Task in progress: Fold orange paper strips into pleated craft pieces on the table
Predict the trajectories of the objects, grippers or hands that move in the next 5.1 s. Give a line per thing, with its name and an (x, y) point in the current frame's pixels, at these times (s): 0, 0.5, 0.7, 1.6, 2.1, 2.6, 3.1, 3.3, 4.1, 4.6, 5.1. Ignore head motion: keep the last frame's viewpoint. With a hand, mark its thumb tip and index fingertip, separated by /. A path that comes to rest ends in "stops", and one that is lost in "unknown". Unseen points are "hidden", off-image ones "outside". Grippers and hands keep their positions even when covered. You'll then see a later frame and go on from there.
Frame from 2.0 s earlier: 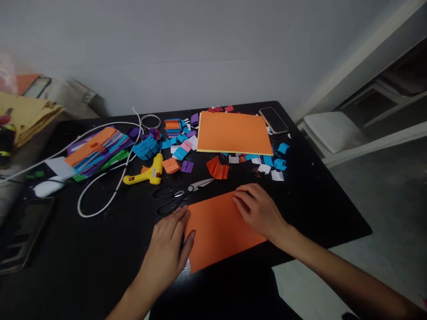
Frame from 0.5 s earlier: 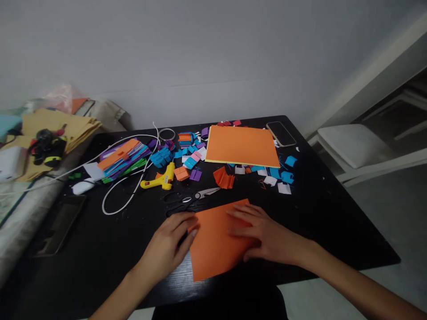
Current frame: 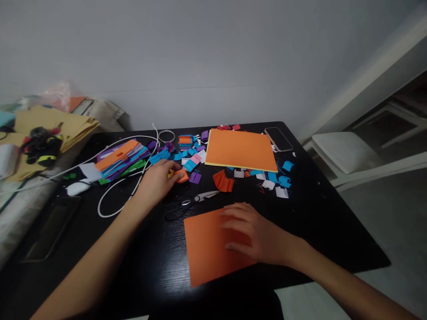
small light-orange pleated paper piece: (182, 177) (182, 177) (181, 176) (193, 169) (192, 176) (190, 176) (191, 176) (191, 176) (180, 174) stops
left hand: (182, 171)/(180, 171) (179, 171)/(180, 174) (179, 169)/(180, 171) (194, 175)/(192, 175) (196, 175)/(192, 177) (192, 175)/(192, 179) (188, 171)/(189, 180) (187, 170)/(188, 180) (178, 167)/(175, 169) (177, 168)/(176, 170) (173, 164)/(170, 167)
right hand: (225, 250)/(220, 231) (204, 236)/(197, 227) (203, 233)/(196, 226) (192, 175)/(193, 171) (193, 172)/(196, 176) (192, 175)/(192, 177) (191, 174)/(192, 177) (191, 173)/(193, 177) (195, 176)/(194, 171) (194, 178)/(194, 174) (198, 189)/(194, 184)

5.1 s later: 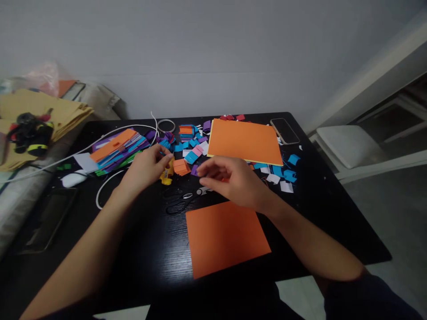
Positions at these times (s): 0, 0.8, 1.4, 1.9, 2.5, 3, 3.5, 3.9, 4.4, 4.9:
creased orange paper sheet: (227, 236) (225, 241) (224, 240) (226, 257) (226, 248) (231, 242) (229, 209) (222, 194) (225, 188) (228, 219)
left hand: (174, 156)/(170, 159) (207, 211)/(205, 217) (208, 215)/(206, 218) (208, 215)/(209, 218) (206, 212)/(212, 214) (185, 231)/(216, 211) (203, 201)/(203, 198) (191, 186)/(174, 166) (188, 200)/(181, 180) (187, 214)/(191, 217)
right hand: (201, 183)/(198, 177) (248, 264)/(232, 240) (251, 279)/(231, 236) (257, 289)/(240, 265) (255, 263)/(252, 271) (250, 245)/(267, 239) (281, 177)/(272, 171) (252, 186)/(260, 184) (258, 194)/(261, 177) (261, 203)/(257, 198)

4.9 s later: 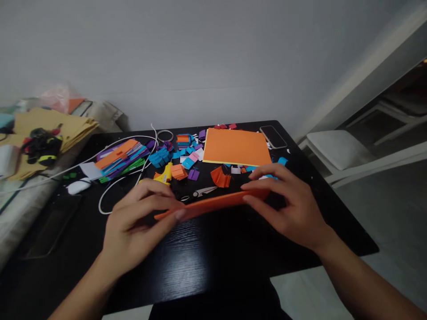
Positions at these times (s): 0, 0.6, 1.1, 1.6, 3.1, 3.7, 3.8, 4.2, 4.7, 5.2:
creased orange paper sheet: (213, 204) (219, 253) (206, 230) (206, 244) (224, 244) (225, 248) (225, 247) (223, 244) (229, 249) (225, 236)
left hand: (182, 207)/(185, 208) (200, 212)/(201, 218) (177, 205)/(175, 213) (202, 213)/(198, 225) (198, 192)/(197, 190) (212, 221)/(218, 207) (214, 229)/(219, 209) (216, 232)/(218, 208) (218, 228)/(220, 203) (204, 207)/(201, 217)
right hand: (245, 196)/(241, 191) (215, 219)/(215, 225) (238, 195)/(240, 201) (225, 202)/(227, 203) (237, 189)/(239, 190) (228, 223)/(218, 206) (226, 223)/(217, 206) (227, 224)/(218, 204) (220, 225)/(214, 211) (237, 211)/(233, 211)

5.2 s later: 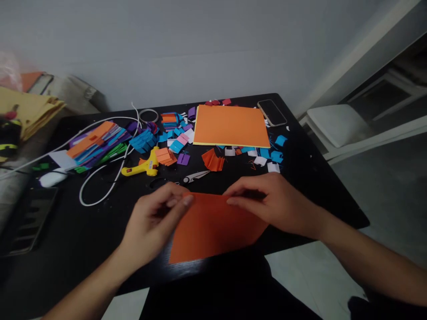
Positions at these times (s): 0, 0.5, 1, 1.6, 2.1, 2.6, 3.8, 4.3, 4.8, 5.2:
creased orange paper sheet: (215, 226) (223, 211) (219, 213) (217, 212) (223, 211) (220, 214) (219, 226) stops
left hand: (191, 196)/(189, 206) (185, 194)/(181, 189) (206, 214)/(211, 198) (205, 214)/(210, 198) (205, 215)/(209, 198) (211, 220)/(209, 197) (208, 201)/(205, 202) (200, 194)/(196, 201) (173, 204)/(168, 210) (177, 201)/(175, 207)
right hand: (228, 198)/(224, 198) (236, 182)/(232, 180) (225, 202)/(209, 195) (224, 200)/(213, 190) (241, 186)/(235, 182) (212, 182)/(216, 188) (216, 195)/(220, 197) (216, 197)/(221, 198) (217, 196)/(222, 199) (239, 233)/(230, 220)

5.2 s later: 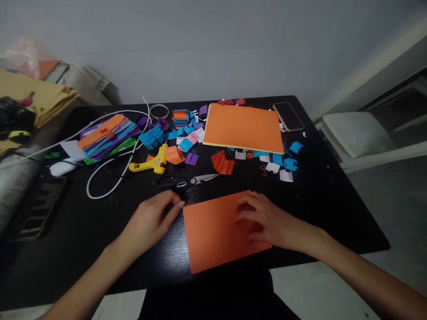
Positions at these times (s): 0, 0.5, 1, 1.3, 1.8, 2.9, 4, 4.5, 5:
creased orange paper sheet: (223, 230) (225, 226) (227, 227) (217, 231) (215, 228) (217, 239) (216, 220) (211, 219) (205, 185)
left hand: (184, 202)/(181, 208) (231, 269)/(227, 234) (223, 251)/(223, 242) (206, 220)/(204, 224) (191, 222)/(196, 207) (210, 224)/(213, 198) (207, 184)/(205, 188) (184, 151)/(186, 155) (199, 145)/(198, 152)
right hand: (245, 241)/(236, 226) (240, 237)/(238, 228) (237, 224)/(238, 218) (256, 191)/(251, 183) (234, 217)/(219, 202) (223, 219)/(214, 196) (228, 187)/(224, 189) (230, 170)/(219, 136) (206, 153)/(205, 154)

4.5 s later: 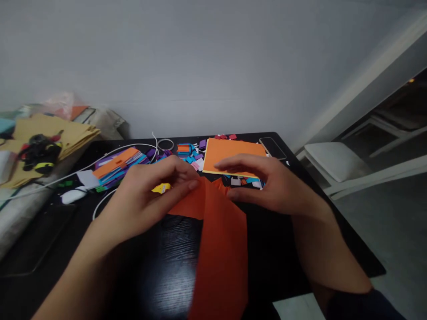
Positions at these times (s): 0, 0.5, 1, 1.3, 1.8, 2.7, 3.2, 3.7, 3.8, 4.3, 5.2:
creased orange paper sheet: (215, 233) (209, 207) (199, 199) (194, 192) (178, 175) (226, 201) (231, 174) (233, 184) (231, 186) (216, 197) (202, 246)
left hand: (195, 181)/(196, 184) (205, 177)/(203, 181) (182, 158)/(179, 165) (181, 160)/(177, 162) (149, 141)/(142, 144) (204, 177)/(210, 179) (189, 180)/(192, 187) (196, 171)/(196, 166) (208, 186)/(205, 184) (206, 182)/(207, 188) (208, 187)/(200, 197)
right hand: (227, 195)/(219, 171) (209, 182)/(209, 182) (215, 179)/(215, 181) (215, 180)/(217, 181) (233, 162)/(237, 164) (219, 175)/(218, 176) (252, 140)/(252, 141) (238, 161)/(245, 154) (232, 170)/(240, 159) (230, 176)/(235, 162) (226, 198)/(217, 187)

